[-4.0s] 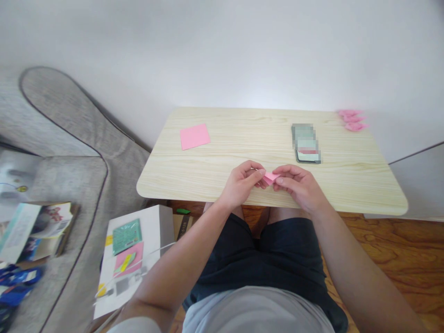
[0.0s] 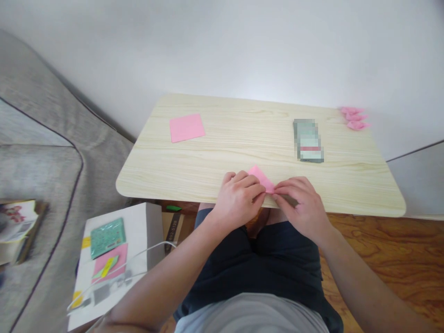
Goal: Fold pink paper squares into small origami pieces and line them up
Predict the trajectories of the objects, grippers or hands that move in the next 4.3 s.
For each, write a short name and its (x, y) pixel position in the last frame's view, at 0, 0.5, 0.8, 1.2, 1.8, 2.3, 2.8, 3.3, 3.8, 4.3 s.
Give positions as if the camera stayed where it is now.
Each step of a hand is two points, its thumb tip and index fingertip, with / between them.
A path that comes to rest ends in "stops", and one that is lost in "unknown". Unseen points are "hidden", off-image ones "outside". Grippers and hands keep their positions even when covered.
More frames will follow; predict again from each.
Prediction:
folded pink origami paper: (260, 180) (261, 178) (261, 178) (260, 179) (259, 179) (259, 177) (261, 178) (264, 181) (263, 188) (265, 189)
left hand: (264, 192)/(264, 195) (262, 183)/(258, 187) (261, 185)/(257, 188) (258, 184)/(256, 186) (258, 184)/(257, 184) (260, 183)/(261, 183) (261, 184)/(262, 183) (260, 185)/(260, 178) (265, 209)/(262, 187) (258, 207)/(262, 191)
right hand: (276, 196)/(273, 195) (274, 184)/(276, 188) (272, 183)/(276, 187) (271, 181)/(276, 186) (270, 181)/(275, 184) (271, 182)/(277, 179) (280, 182)/(283, 182) (279, 183)/(279, 181) (269, 195)/(264, 176) (277, 188)/(274, 182)

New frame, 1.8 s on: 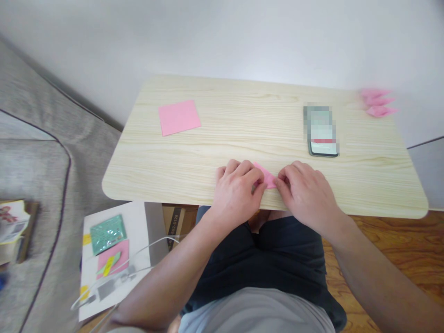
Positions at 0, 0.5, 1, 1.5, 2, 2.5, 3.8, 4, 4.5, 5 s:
folded pink origami paper: (265, 178) (265, 175) (267, 177) (270, 180) (270, 189) (272, 190) (272, 185) stops
left hand: (264, 183)/(262, 184) (266, 183)/(267, 182) (267, 184)/(268, 182) (266, 185)/(266, 177) (271, 213)/(268, 188) (264, 211)/(268, 192) (260, 195)/(255, 199) (260, 195)/(255, 200) (261, 197)/(258, 196) (259, 197)/(265, 194)
right hand: (277, 180)/(282, 183) (279, 182)/(286, 178) (289, 181)/(292, 181) (288, 181)/(288, 180) (276, 197)/(272, 175) (286, 188)/(282, 182) (272, 192)/(275, 194) (270, 192)/(275, 194) (271, 192)/(274, 194) (279, 197)/(275, 194)

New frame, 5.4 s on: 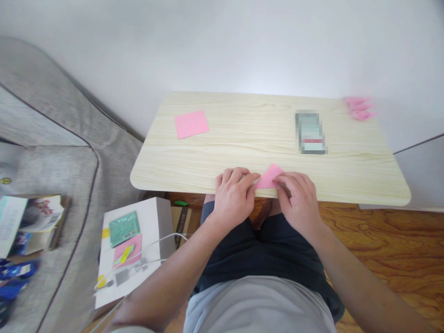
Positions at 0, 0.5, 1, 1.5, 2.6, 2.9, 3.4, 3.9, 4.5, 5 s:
left hand: (256, 185)/(261, 178) (264, 199)/(270, 191) (268, 198)/(272, 194) (273, 189)/(271, 189) (268, 181)/(267, 184) (271, 181)/(275, 180) (267, 183)/(268, 176) (265, 183)/(265, 179) (262, 190)/(265, 185) (267, 196)/(269, 188)
right hand: (280, 187)/(274, 182) (281, 195)/(277, 195) (279, 200)/(277, 198) (279, 189)/(280, 189) (278, 181)/(283, 184) (281, 181)/(286, 183) (287, 186)/(294, 180) (276, 186)/(278, 176) (289, 179)/(286, 169) (278, 197)/(275, 186)

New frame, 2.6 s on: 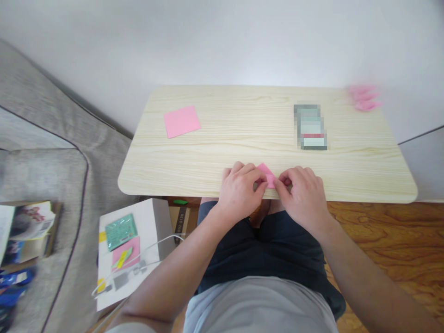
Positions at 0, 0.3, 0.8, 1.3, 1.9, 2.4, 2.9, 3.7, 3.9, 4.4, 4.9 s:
left hand: (265, 182)/(264, 185) (269, 182)/(273, 180) (264, 184)/(265, 177) (262, 185)/(262, 180) (259, 193)/(262, 187) (265, 199)/(267, 190) (265, 188)/(264, 188) (261, 183)/(258, 186) (262, 183)/(258, 186) (257, 184)/(265, 178) (265, 186)/(268, 174)
right hand: (277, 181)/(281, 184) (280, 181)/(285, 184) (286, 186)/(293, 180) (274, 188)/(276, 176) (288, 179)/(285, 168) (276, 200)/(273, 188) (279, 188)/(276, 185) (277, 182)/(279, 183) (277, 183)/(280, 184) (284, 184)/(279, 172) (278, 186)/(280, 173)

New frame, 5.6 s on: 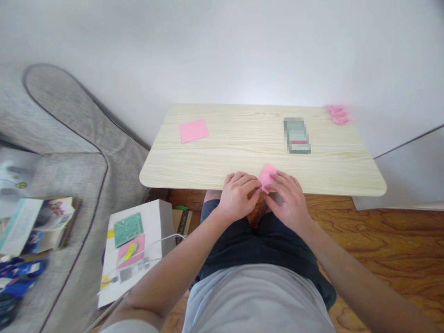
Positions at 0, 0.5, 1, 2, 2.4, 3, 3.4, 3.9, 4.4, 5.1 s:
left hand: (259, 189)/(262, 189) (265, 179)/(265, 171) (262, 176)/(264, 161) (261, 180)/(264, 169) (257, 186)/(264, 174) (257, 179)/(260, 181) (257, 182)/(258, 185) (256, 176)/(252, 178) (254, 172)/(250, 176) (254, 171)/(248, 175)
right hand: (268, 195)/(267, 190) (276, 180)/(276, 175) (272, 178)/(278, 167) (275, 181)/(276, 168) (276, 184)/(271, 185) (278, 183)/(275, 183) (272, 185)/(270, 185) (273, 177)/(275, 180) (272, 173)/(275, 177) (272, 172)/(276, 177)

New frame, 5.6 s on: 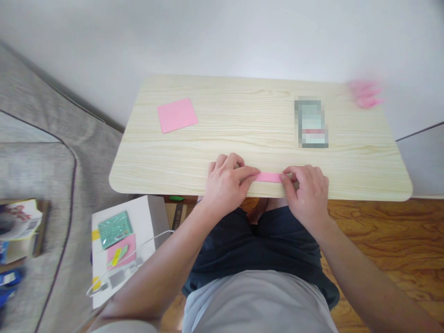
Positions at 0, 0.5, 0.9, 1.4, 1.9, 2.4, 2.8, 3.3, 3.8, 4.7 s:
folded pink origami paper: (268, 177) (263, 176) (267, 177) (269, 180) (269, 186) (270, 187) (270, 190) (270, 190) (267, 185) (270, 185)
left hand: (256, 175)/(258, 173) (253, 178)/(254, 174) (253, 178)/(253, 171) (257, 184)/(261, 181) (261, 191)/(258, 188) (258, 193)/(261, 177) (258, 191)/(263, 185) (257, 186)/(260, 184) (252, 183)/(258, 180) (262, 196)/(261, 196)
right hand: (285, 177)/(286, 175) (252, 206)/(264, 175) (271, 203)/(282, 175) (281, 185)/(277, 179) (280, 196)/(276, 189) (281, 194)/(281, 175) (280, 190)/(278, 185) (283, 189)/(282, 178) (280, 193)/(276, 192) (277, 195)/(274, 193)

